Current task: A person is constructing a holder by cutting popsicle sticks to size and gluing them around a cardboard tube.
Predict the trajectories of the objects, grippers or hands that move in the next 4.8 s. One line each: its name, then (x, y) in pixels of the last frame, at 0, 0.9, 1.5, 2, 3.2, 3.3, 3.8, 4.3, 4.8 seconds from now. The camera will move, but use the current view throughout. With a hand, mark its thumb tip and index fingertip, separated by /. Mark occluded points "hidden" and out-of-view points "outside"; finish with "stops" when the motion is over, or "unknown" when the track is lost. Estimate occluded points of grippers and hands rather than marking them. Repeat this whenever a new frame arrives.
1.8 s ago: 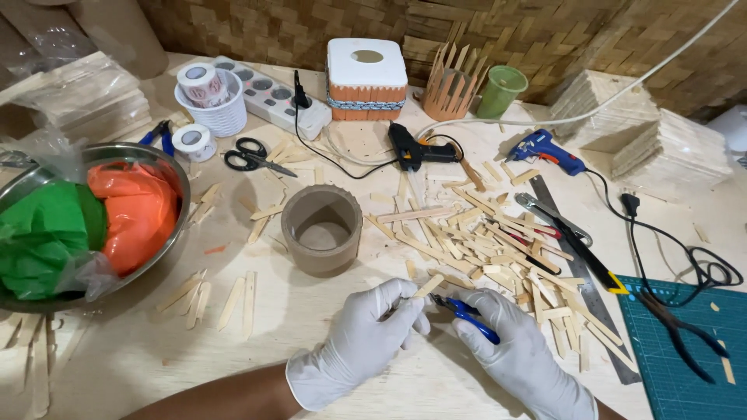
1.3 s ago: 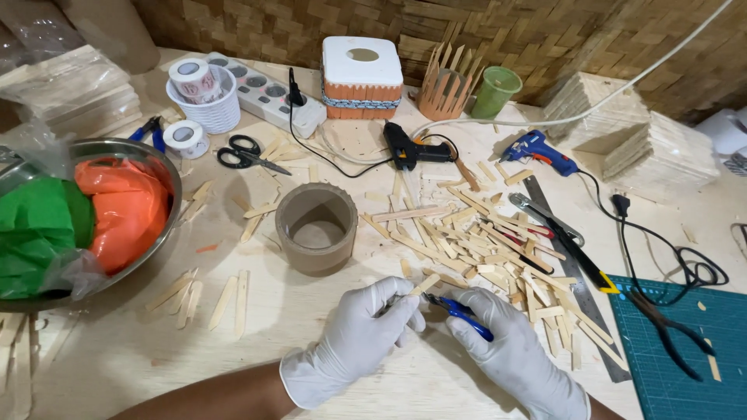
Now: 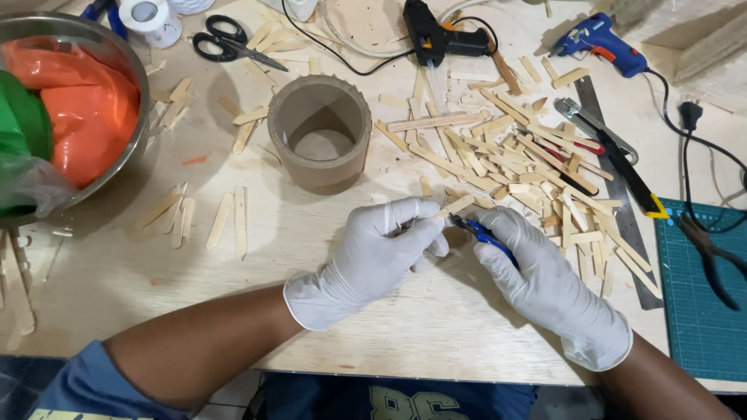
blue-handled flush cutters: (484, 237) (484, 243) (486, 247) (484, 245) (496, 244) (496, 244) (490, 252) stops
wooden popsicle stick: (452, 209) (454, 218) (455, 219) (454, 220) (447, 209) (446, 209) (453, 220) stops
left hand: (437, 227)/(450, 212) (441, 226)/(452, 231) (440, 229)/(451, 233) (443, 227)/(449, 240) (440, 224)/(447, 221) (439, 223)/(447, 222) (442, 230)/(450, 239) stops
right hand: (475, 245)/(464, 216) (479, 256)/(470, 227) (477, 260)/(477, 239) (472, 250)/(485, 250) (484, 251)/(491, 241) (490, 255)/(487, 241) (481, 262)/(492, 253) (477, 260)/(484, 227) (476, 265)/(472, 228)

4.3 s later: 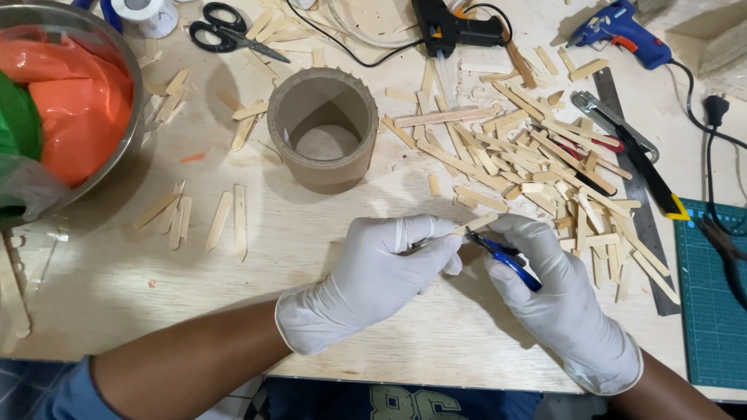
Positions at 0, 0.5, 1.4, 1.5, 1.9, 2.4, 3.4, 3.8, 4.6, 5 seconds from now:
blue-handled flush cutters: (504, 257) (504, 261) (491, 261) (491, 262) (492, 256) (493, 260) (505, 269) (530, 224) (594, 196) (511, 234)
wooden popsicle stick: (469, 226) (469, 229) (470, 234) (470, 233) (468, 230) (467, 229) (471, 253) (463, 236) (458, 223) (456, 216)
left hand: (453, 237)/(464, 242) (455, 240)/(465, 242) (457, 243)/(468, 248) (457, 244)/(468, 250) (454, 240)/(465, 237) (454, 238)/(464, 246) (461, 258)/(469, 271) (454, 243)/(469, 245) (445, 199)/(469, 200) (449, 218)/(468, 222)
right hand: (490, 266)/(498, 230) (490, 271)/(486, 232) (500, 278)/(476, 254) (502, 280)/(478, 269) (497, 274)/(475, 236) (488, 270)/(475, 237) (489, 270)/(494, 274) (500, 234)/(501, 218) (550, 199)/(543, 217) (481, 242)/(477, 250)

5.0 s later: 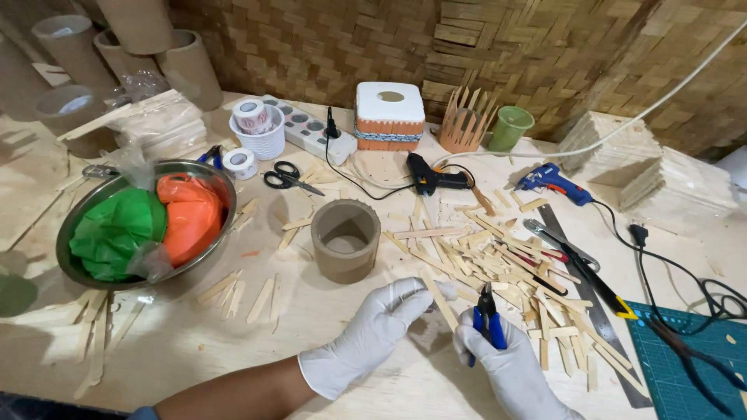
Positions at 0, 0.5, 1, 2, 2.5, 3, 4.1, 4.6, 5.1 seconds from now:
blue-handled flush cutters: (486, 320) (473, 324) (497, 315) (486, 331) (490, 313) (479, 311) (460, 314) stops
wooden popsicle stick: (440, 301) (419, 293) (444, 319) (450, 347) (434, 303) (426, 288) (438, 293) stops
left hand: (432, 297)/(446, 301) (420, 298)/(433, 317) (434, 334)/(445, 349) (449, 358)/(459, 369) (434, 317)/(443, 326) (426, 298)/(442, 310) (436, 306)/(447, 319) stops
right hand: (463, 326)/(461, 334) (463, 329)/(445, 330) (466, 332)/(467, 320) (456, 335)/(463, 329) (486, 321)/(469, 312) (490, 324)/(469, 299) (469, 325)/(456, 332) (470, 330)/(453, 323) (470, 330)/(457, 310)

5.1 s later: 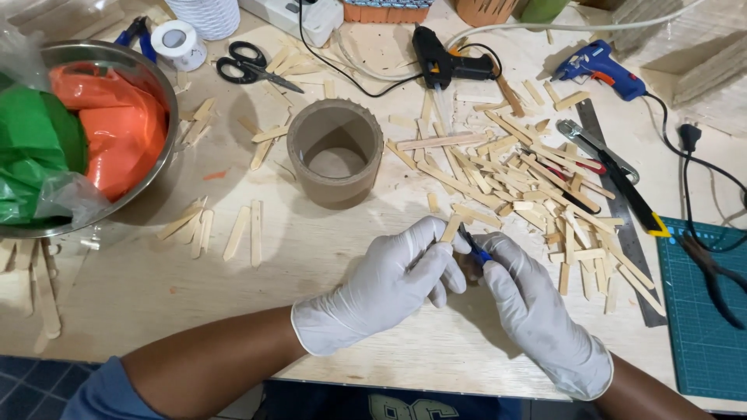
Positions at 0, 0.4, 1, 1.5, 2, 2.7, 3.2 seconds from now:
blue-handled flush cutters: (475, 249) (478, 250) (476, 248) (473, 248) (483, 234) (487, 243) (506, 242)
wooden popsicle stick: (448, 232) (451, 234) (452, 231) (455, 231) (459, 231) (444, 220) (450, 213)
left hand: (446, 248)/(462, 253) (448, 250)/(463, 256) (447, 245)/(463, 253) (450, 247)/(465, 257) (458, 250)/(473, 261) (442, 230)/(462, 240) (446, 225)/(464, 239)
right hand: (489, 268)/(472, 240) (491, 270)/(476, 252) (486, 267)/(474, 243) (480, 261)/(475, 253) (489, 244)/(477, 242) (485, 255)/(490, 250) (502, 260)/(490, 245)

